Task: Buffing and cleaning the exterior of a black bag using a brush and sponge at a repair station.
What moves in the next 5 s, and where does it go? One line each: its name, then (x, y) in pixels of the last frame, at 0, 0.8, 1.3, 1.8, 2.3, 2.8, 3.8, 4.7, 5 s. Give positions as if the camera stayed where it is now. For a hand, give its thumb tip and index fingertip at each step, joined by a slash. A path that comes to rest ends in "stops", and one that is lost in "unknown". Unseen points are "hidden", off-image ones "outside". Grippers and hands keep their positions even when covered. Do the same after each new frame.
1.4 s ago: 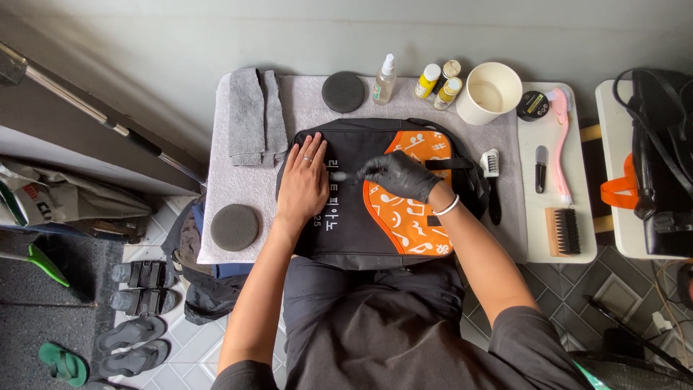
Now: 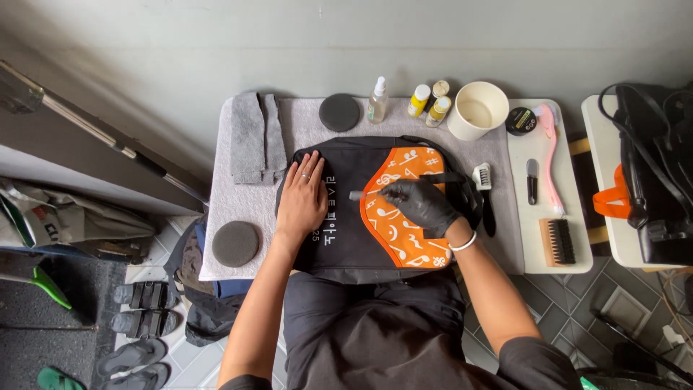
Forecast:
small dark-handled brush with gray head: (366, 195) (382, 182) (377, 179) (361, 189) (349, 189) (356, 186) (375, 185) (397, 168) (369, 175)
right hand: (381, 196)/(380, 195) (394, 196)/(390, 191) (395, 194)/(388, 185) (374, 201)/(370, 193) (365, 202)/(361, 193) (368, 202)/(364, 193) (392, 197)/(388, 193) (411, 182)/(407, 176) (380, 187)/(376, 181)

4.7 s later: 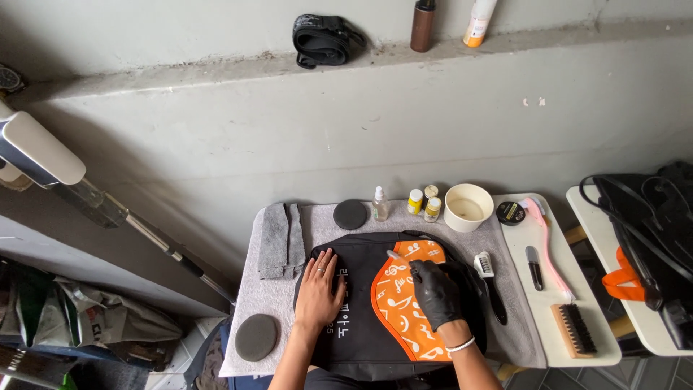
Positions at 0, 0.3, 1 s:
small dark-handled brush with gray head: (401, 259) (377, 267) (390, 264)
right hand: (415, 271)/(410, 266) (387, 278)/(384, 272) (404, 274)/(401, 272)

